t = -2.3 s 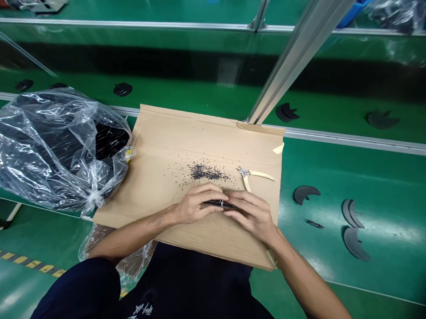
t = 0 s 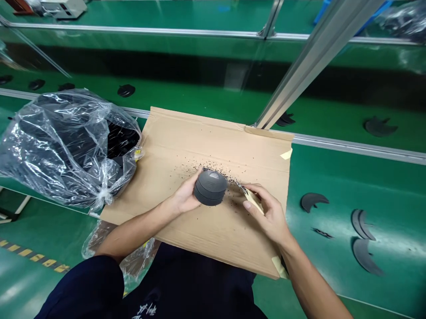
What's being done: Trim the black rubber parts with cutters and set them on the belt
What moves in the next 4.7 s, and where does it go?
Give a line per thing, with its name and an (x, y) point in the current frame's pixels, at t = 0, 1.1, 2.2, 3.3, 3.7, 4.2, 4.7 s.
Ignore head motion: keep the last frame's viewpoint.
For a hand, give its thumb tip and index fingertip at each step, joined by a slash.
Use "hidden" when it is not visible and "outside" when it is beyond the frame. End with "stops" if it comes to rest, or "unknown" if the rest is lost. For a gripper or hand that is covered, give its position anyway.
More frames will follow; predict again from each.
cream-handled cutters: (249, 197) (239, 205) (242, 195) (231, 205) (231, 203) (249, 190) (263, 180)
black oval rubber assembly: (210, 187) (214, 195) (219, 183) (219, 193) (220, 192) (222, 170) (229, 102)
left hand: (208, 167)/(217, 176) (225, 203)/(222, 193) (214, 185)/(222, 181) (217, 182)/(218, 180) (218, 180)/(217, 182) (207, 166)/(205, 157) (216, 103)/(218, 102)
right hand: (243, 198)/(240, 185) (236, 207)/(234, 190) (240, 197)/(240, 184) (230, 205)/(230, 194) (233, 205)/(229, 195) (246, 193)/(247, 182) (262, 183)/(263, 172)

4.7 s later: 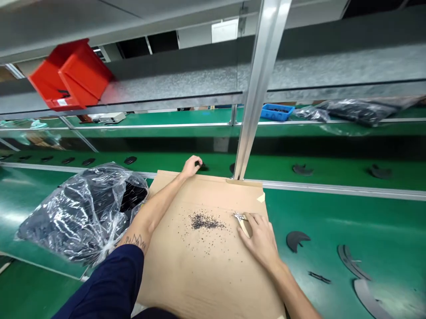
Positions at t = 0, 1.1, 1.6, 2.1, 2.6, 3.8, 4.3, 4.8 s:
black oval rubber assembly: (202, 167) (182, 169) stops
black crescent rubber part: (232, 167) (232, 170) (225, 238) (222, 233) (218, 243) (216, 248) (215, 252) (215, 255)
black oval rubber disc: hidden hidden hidden (135, 194) (205, 220) (208, 244) (206, 248) (206, 250)
left hand: (199, 165)/(200, 164) (237, 162)/(233, 158) (221, 243)/(218, 235) (133, 190)/(135, 190) (201, 222)/(198, 217) (213, 247)/(218, 235) (214, 251)/(218, 243) (213, 250)/(217, 245)
right hand: (241, 223)/(240, 213) (239, 225)/(238, 217) (223, 240)/(220, 232) (224, 234)/(221, 229) (217, 240)/(216, 238) (217, 249)/(211, 241) (217, 253)/(210, 247) (215, 255)/(210, 249)

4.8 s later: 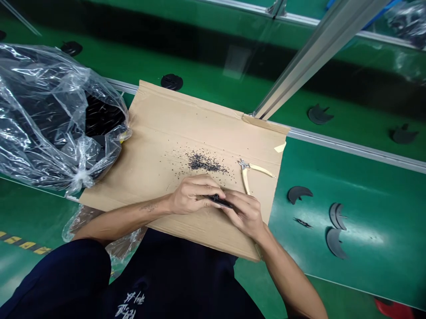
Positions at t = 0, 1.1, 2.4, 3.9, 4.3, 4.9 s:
cream-handled cutters: (248, 169) (248, 169) (254, 179) (243, 187) (229, 194) (236, 187)
black crescent rubber part: (221, 202) (213, 218) (210, 183) (215, 187) (204, 184) (204, 177)
black oval rubber disc: (213, 198) (206, 218) (206, 181) (207, 175) (204, 180) (202, 172)
left hand: (223, 203)/(229, 198) (220, 216)/(221, 215) (217, 187)/(222, 176) (209, 171)/(208, 163) (210, 175)/(208, 173) (206, 173)/(203, 165)
right hand: (222, 202)/(217, 196) (221, 215)/(217, 212) (256, 183)/(244, 175) (236, 190)/(245, 171) (225, 197)/(230, 181) (232, 187)/(236, 174)

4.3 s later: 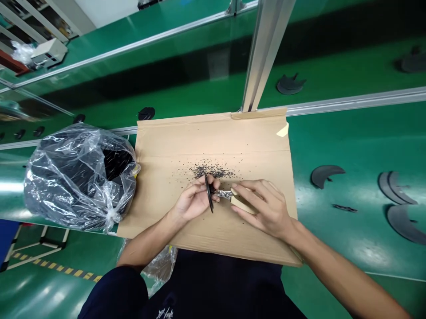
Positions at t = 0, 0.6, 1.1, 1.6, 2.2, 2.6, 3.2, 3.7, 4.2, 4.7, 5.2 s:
cream-handled cutters: (234, 198) (241, 189) (259, 171) (262, 174) (262, 179) (253, 173) stops
black crescent rubber part: (210, 195) (208, 189) (198, 96) (209, 105) (190, 107) stops
black oval rubber disc: (208, 191) (205, 184) (194, 96) (208, 103) (190, 107) stops
black crescent rubber part: (290, 86) (290, 86) (290, 86) (290, 86) (294, 94) (319, 118) (262, 174) (253, 177) (243, 199) (243, 198) (239, 203)
black oval rubber disc: hidden hidden hidden hidden hidden hidden hidden (127, 151) (231, 190) (231, 195) (221, 193)
left hand: (210, 185)/(210, 183) (205, 184)/(202, 177) (199, 99)/(198, 97) (207, 102)/(209, 105) (313, 95)/(312, 81) (309, 121)/(332, 115) (142, 151)/(145, 159) (110, 147)/(120, 147) (224, 185)/(223, 175) (228, 192)/(228, 185) (222, 190)/(220, 176)
right hand: (232, 202)/(230, 185) (237, 190)/(237, 176) (258, 171)/(257, 160) (252, 176)/(259, 167) (250, 182)/(257, 175) (296, 167)/(280, 151) (263, 171)/(251, 183) (254, 171)/(253, 188) (236, 194)/(238, 202) (235, 195)/(231, 195) (234, 197)/(237, 202)

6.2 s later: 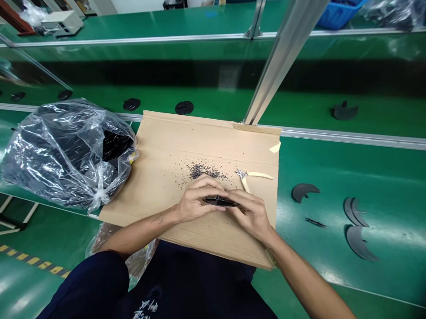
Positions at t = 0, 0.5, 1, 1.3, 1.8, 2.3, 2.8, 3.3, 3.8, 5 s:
black crescent rubber part: (223, 202) (225, 207) (224, 208) (224, 205) (225, 208) (226, 209) (223, 208) (223, 209) (219, 218) (215, 221)
black oval rubber disc: (216, 200) (218, 206) (217, 208) (220, 205) (219, 206) (219, 207) (216, 206) (217, 208) (211, 220) (207, 225)
left hand: (227, 208)/(228, 194) (224, 208)/(231, 199) (228, 215)/(233, 199) (225, 208)/(232, 198) (225, 211)/(231, 197) (225, 211)/(230, 198) (225, 212)/(228, 200) (225, 212)/(226, 205) (221, 217)/(222, 212) (221, 215)/(222, 215)
right hand: (227, 202)/(218, 193) (224, 206)/(220, 192) (228, 207)/(219, 196) (221, 210)/(218, 195) (219, 213)/(216, 197) (224, 208)/(218, 201) (224, 207)/(216, 200) (223, 209)/(216, 200) (218, 220)/(212, 209) (222, 215)/(219, 211)

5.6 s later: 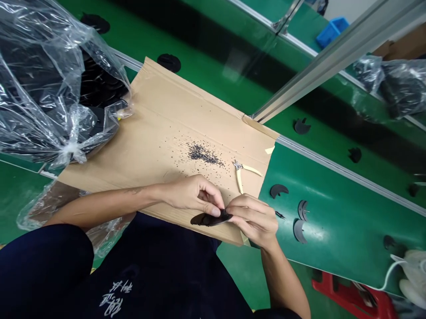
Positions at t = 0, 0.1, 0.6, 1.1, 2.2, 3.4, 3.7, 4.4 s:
cream-handled cutters: (242, 169) (242, 169) (242, 169) (244, 170) (231, 186) (233, 182) (229, 186) (227, 187)
black crescent rubber part: (214, 218) (213, 222) (228, 193) (216, 172) (214, 181) (216, 174) (216, 183) (216, 184)
black oval rubber disc: (204, 219) (202, 222) (223, 191) (210, 172) (210, 181) (211, 171) (212, 178) (212, 180)
left hand: (220, 215)/(224, 214) (219, 218)/(221, 217) (228, 196)/(233, 198) (219, 175)/(225, 169) (212, 181)/(221, 177) (216, 174)/(204, 169) (218, 180)/(204, 174) (215, 183)/(203, 176)
right hand: (227, 215)/(224, 213) (225, 219)/(222, 216) (232, 199)/(230, 200) (245, 181)/(251, 163) (229, 188)/(237, 170) (229, 186)/(240, 166) (227, 189)/(237, 170) (227, 187)/(232, 174)

